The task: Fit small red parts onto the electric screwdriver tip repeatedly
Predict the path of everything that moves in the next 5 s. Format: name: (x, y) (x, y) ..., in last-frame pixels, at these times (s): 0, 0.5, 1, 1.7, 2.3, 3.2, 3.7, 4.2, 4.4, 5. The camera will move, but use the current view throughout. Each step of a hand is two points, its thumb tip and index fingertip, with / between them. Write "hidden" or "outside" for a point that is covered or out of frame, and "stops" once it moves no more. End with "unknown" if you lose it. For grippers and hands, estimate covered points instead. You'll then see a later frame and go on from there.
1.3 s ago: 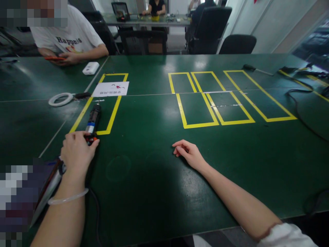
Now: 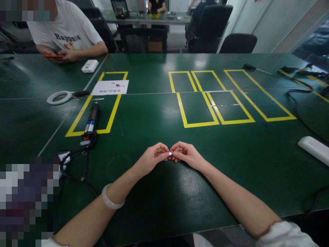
black electric screwdriver: (91, 121) (91, 121) (91, 121) (91, 121) (91, 121) (91, 121) (91, 121) (92, 122) (97, 122) (150, 128)
left hand: (170, 154)/(169, 153) (168, 149)/(169, 153) (169, 154)/(168, 150) (169, 154)/(168, 150) (170, 158)/(172, 154) (170, 156)/(171, 153) (156, 146)/(157, 139) (105, 134)/(93, 130) (109, 137)/(97, 131) (158, 149)/(150, 131)
right hand: (171, 154)/(170, 152) (172, 154)/(172, 151) (171, 155)/(172, 149) (172, 156)/(171, 151) (169, 159)/(169, 154) (173, 147)/(176, 156) (172, 152)/(173, 150) (172, 156)/(171, 150) (171, 156)/(170, 151) (173, 152)/(173, 147)

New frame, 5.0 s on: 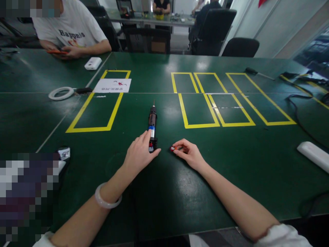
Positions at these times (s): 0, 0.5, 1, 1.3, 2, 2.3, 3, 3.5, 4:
black electric screwdriver: (152, 127) (166, 131) (165, 131) (165, 131) (128, 124) (102, 120) (99, 119) stops
small red part: (172, 148) (171, 151) (171, 150) (170, 150) (125, 141) (100, 136) (109, 129) (169, 153) (170, 154)
left hand: (159, 149)/(152, 130) (172, 156)/(164, 136) (171, 156)/(165, 136) (169, 153)/(164, 134) (129, 141)/(123, 126) (106, 136)/(97, 124) (116, 131)/(113, 129) (167, 154)/(169, 153) (169, 155)/(168, 153)
right hand: (174, 152)/(173, 147) (172, 154)/(173, 152) (175, 150)/(171, 148) (175, 151)/(173, 148) (176, 150)/(172, 147) (176, 151)/(172, 147) (175, 151)/(171, 148) (173, 153)/(169, 151) (171, 157)/(170, 156)

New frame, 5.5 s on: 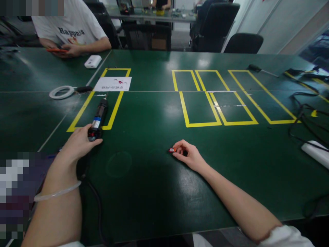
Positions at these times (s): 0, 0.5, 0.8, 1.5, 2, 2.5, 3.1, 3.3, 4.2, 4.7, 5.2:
black electric screwdriver: (99, 119) (119, 120) (152, 126) (167, 131) (167, 131) (137, 125) (98, 118) stops
small red part: (172, 150) (171, 149) (171, 149) (172, 151) (169, 150) (134, 144) (96, 135) (99, 136) (168, 155) stops
left hand: (104, 137)/(95, 127) (128, 140)/(120, 126) (158, 151)/(151, 131) (172, 158)/(165, 137) (169, 153)/(164, 134) (137, 145)/(132, 128) (101, 134)/(92, 127) (103, 137)/(95, 134) (166, 155)/(165, 155) (168, 157)/(168, 155) (170, 163)/(168, 154)
right hand: (173, 154)/(173, 149) (173, 153)/(173, 148) (174, 153)/(173, 149) (175, 152)/(171, 151) (176, 151)/(172, 152) (177, 150)/(172, 150) (177, 151)/(172, 150) (176, 151)/(172, 150) (170, 162)/(167, 153) (170, 159)/(169, 155) (170, 159)/(170, 155)

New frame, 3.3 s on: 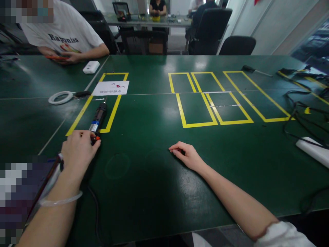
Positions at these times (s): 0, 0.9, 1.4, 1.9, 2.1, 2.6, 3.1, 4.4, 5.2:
black electric screwdriver: (97, 121) (96, 121) (96, 121) (96, 121) (96, 121) (96, 121) (99, 122) (163, 132) (161, 131)
small red part: (97, 139) (165, 156) (166, 155) (165, 156) (165, 156) (168, 153) (168, 152) (169, 149) (165, 151)
left hand: (102, 140)/(93, 137) (163, 155)/(162, 155) (165, 157)/(165, 156) (167, 163)/(165, 155) (165, 160)/(164, 157) (138, 139)/(138, 134) (106, 141)/(99, 131) (170, 160)/(161, 139) (165, 152)/(161, 134)
right hand: (173, 151)/(169, 151) (167, 162)/(165, 153) (167, 160)/(166, 155) (167, 159)/(167, 156) (168, 160)/(167, 154) (170, 157)/(170, 153) (169, 156)/(170, 151) (173, 152)/(170, 151) (175, 149)/(169, 147)

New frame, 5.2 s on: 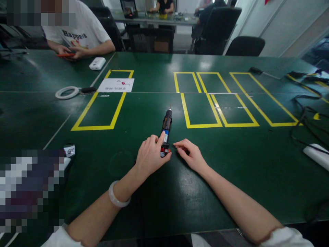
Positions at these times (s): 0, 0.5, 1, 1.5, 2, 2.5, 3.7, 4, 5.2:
black electric screwdriver: (166, 130) (129, 124) (101, 117) (101, 117) (101, 117) (101, 117) (101, 117) (101, 117) (148, 125)
small red part: (168, 150) (127, 140) (99, 133) (101, 133) (130, 128) (173, 150) stops
left hand: (169, 152)/(165, 133) (130, 141)/(124, 126) (104, 133)/(95, 124) (106, 134)/(100, 131) (130, 129)/(130, 126) (173, 152)/(173, 150) (174, 153)/(173, 150) (147, 129)/(146, 123) (154, 148)/(147, 129)
right hand: (178, 149)/(173, 146) (178, 150)/(173, 149) (178, 151)/(173, 150) (178, 150)/(173, 150) (177, 151)/(172, 151) (173, 155)/(172, 149) stops

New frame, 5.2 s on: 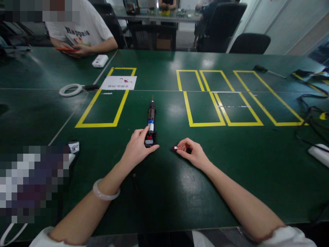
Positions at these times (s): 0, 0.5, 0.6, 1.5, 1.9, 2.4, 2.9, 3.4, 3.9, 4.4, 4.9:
black electric screwdriver: (151, 123) (171, 125) (171, 125) (172, 126) (171, 126) (159, 124) (113, 116) (107, 115) stops
small red part: (176, 148) (179, 143) (178, 143) (175, 143) (173, 143) (156, 142) (110, 132) (107, 131) (151, 135) (174, 149) (175, 149)
left hand: (157, 145)/(150, 127) (176, 151)/(169, 131) (176, 151)/(169, 131) (177, 151)/(169, 131) (176, 144)/(168, 129) (158, 143)/(154, 127) (115, 133)/(106, 120) (111, 133)/(103, 130) (150, 135)/(152, 133) (174, 145)/(173, 147) (175, 150)/(174, 149)
right hand: (177, 151)/(178, 148) (180, 147)/(181, 143) (180, 146)/(180, 143) (180, 145)/(176, 144) (182, 147)/(174, 144) (182, 147)/(174, 145) (181, 148)/(175, 146) (181, 148)/(175, 146) (181, 148)/(174, 146) (175, 153)/(175, 149) (176, 152)/(177, 145)

